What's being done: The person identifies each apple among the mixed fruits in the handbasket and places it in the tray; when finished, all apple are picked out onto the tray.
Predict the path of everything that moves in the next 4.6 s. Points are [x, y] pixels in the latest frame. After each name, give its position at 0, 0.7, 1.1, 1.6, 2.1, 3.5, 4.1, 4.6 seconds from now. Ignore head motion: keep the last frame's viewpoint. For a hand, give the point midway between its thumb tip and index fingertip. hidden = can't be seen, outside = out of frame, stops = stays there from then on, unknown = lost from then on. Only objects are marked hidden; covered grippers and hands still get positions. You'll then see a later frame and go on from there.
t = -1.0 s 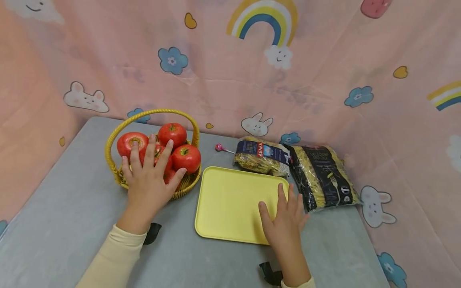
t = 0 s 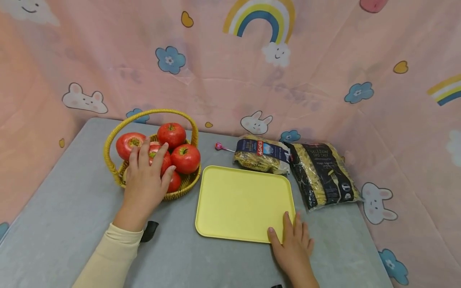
red apple: [156, 158] [156, 158] [166, 155] [225, 171] [224, 173] stops
red apple: [186, 158] [186, 158] [186, 158] [186, 158] [186, 158] [186, 158] [186, 159] [199, 158]
left hand: [177, 156] [176, 157] [190, 153] [244, 170] [244, 175] [213, 152] [209, 155] [221, 156]

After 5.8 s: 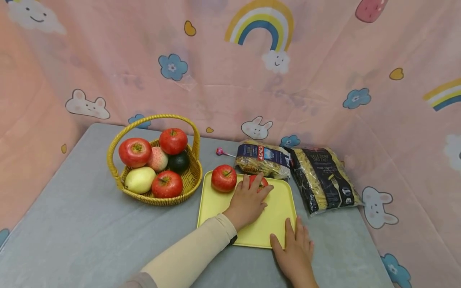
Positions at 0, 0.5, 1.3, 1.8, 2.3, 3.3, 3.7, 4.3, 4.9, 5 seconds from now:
red apple: [135, 152] [135, 152] [135, 152] [133, 151] [135, 151] [232, 205] [256, 220] [260, 220] stops
left hand: [275, 194] [284, 195] [199, 151] [164, 145] [160, 145] [254, 209] [278, 226] [282, 223] [286, 224] [286, 224]

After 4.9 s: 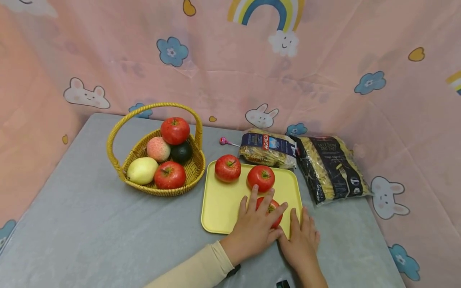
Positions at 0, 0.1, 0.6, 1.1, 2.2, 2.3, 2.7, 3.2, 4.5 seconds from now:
red apple: [175, 130] [175, 130] [175, 130] [175, 130] [177, 131] [177, 131] [180, 131] [212, 164] [246, 199]
left hand: [291, 216] [292, 216] [294, 218] [249, 174] [195, 130] [195, 130] [198, 134] [231, 170] [264, 209]

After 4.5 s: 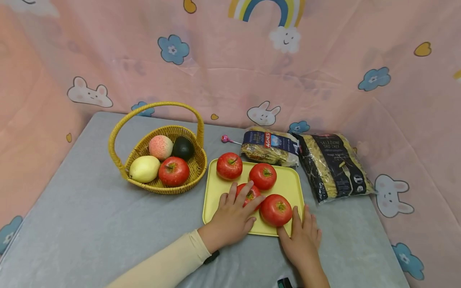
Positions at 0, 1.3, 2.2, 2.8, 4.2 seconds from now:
red apple: [174, 172] [174, 172] [183, 170] [187, 165] [222, 201]
left hand: [265, 207] [205, 165] [206, 168] [209, 164] [243, 205]

